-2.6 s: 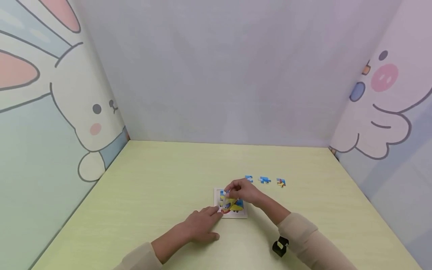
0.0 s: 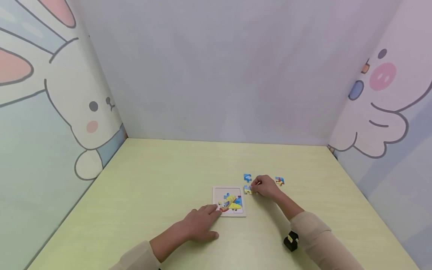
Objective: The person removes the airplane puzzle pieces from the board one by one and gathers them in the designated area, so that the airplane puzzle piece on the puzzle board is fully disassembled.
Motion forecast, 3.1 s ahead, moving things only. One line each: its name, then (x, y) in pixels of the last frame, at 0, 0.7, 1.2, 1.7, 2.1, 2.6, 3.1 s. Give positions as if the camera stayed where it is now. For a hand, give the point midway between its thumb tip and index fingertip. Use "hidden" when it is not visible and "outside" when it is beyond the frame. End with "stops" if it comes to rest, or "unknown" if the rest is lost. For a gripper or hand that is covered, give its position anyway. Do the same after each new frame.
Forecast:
left hand: (220, 228) (222, 227) (230, 229) (237, 228) stops
right hand: (253, 190) (255, 189) (254, 189) (242, 193) (234, 196) (230, 197) (228, 200)

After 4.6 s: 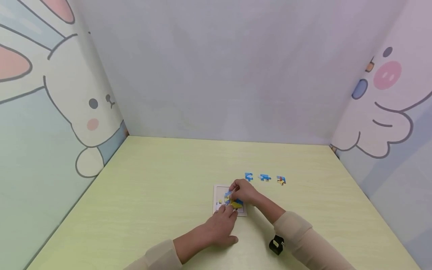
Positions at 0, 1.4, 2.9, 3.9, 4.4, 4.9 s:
yellow center puzzle piece with blue tab: (229, 197) (229, 197) (248, 192) (267, 190) stops
right hand: (230, 197) (231, 197) (249, 193) (270, 187) stops

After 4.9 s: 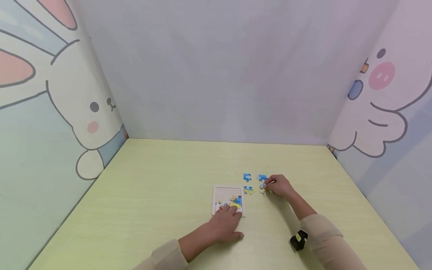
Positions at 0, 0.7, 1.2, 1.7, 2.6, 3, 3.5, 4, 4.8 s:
right hand: (267, 188) (266, 187) (256, 192) (244, 198) (238, 202) stops

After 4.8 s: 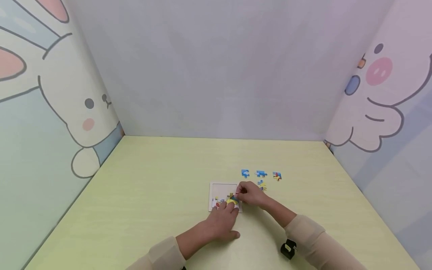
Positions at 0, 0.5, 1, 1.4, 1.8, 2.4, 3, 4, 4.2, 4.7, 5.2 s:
blue, yellow and red puzzle piece: (234, 197) (233, 196) (235, 195) (241, 194) (250, 191) (265, 190) (277, 186) stops
right hand: (236, 198) (236, 196) (238, 197) (245, 195) (254, 193) (267, 190) (281, 187) (285, 188) stops

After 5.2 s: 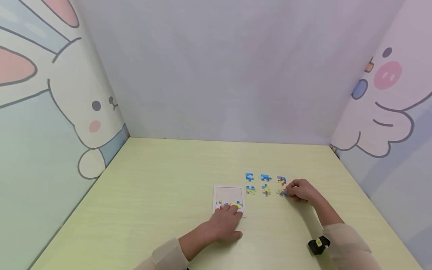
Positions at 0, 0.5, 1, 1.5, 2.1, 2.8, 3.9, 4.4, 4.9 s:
right hand: (289, 194) (289, 195) (272, 197) (252, 196) (228, 198) (222, 204) (222, 204) (222, 204) (224, 197)

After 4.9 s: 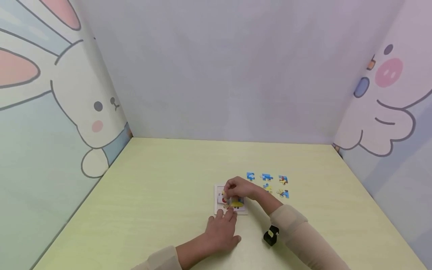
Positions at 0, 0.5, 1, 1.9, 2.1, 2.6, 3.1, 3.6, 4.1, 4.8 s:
white and red corner puzzle piece: (223, 199) (224, 195) (231, 197) (249, 201) (250, 202) (253, 205) stops
right hand: (225, 197) (227, 193) (232, 195) (252, 199) (253, 201) (254, 204) (254, 204) (253, 203) (253, 203) (252, 195)

